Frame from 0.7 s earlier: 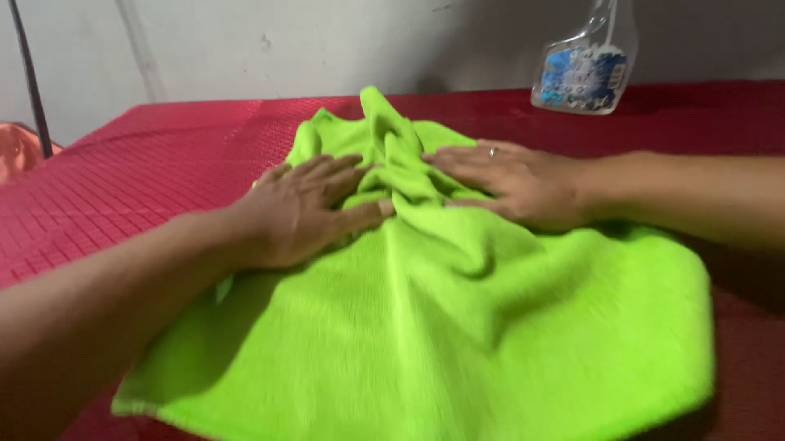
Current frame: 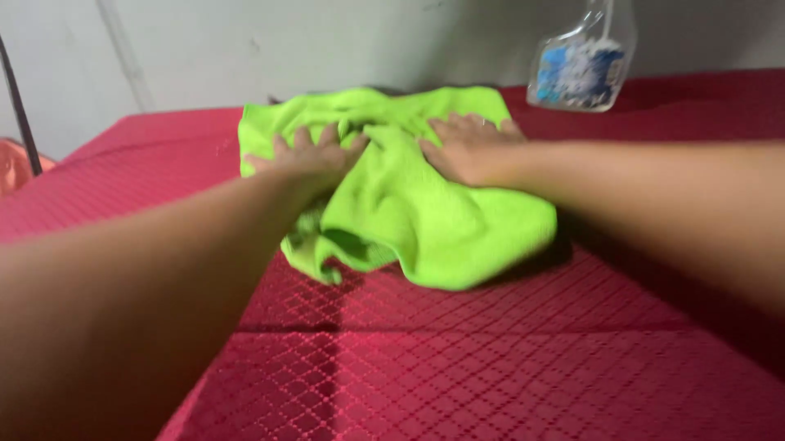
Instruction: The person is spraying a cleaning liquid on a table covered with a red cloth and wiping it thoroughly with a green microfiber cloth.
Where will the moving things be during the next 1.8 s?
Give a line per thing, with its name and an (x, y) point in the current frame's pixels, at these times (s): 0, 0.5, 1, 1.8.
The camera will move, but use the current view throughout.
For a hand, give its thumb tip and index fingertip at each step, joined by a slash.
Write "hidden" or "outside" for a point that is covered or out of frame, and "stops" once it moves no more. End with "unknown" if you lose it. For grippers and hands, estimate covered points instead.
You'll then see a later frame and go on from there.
green microfiber cloth: (399, 184) (456, 269) (445, 241) (433, 239)
left hand: (369, 139)/(332, 120) (414, 229)/(389, 186) (418, 177)/(396, 147) (398, 176)/(362, 155)
right hand: (422, 144)/(436, 116) (481, 235)/(469, 186) (445, 181)/(435, 143) (449, 176)/(464, 145)

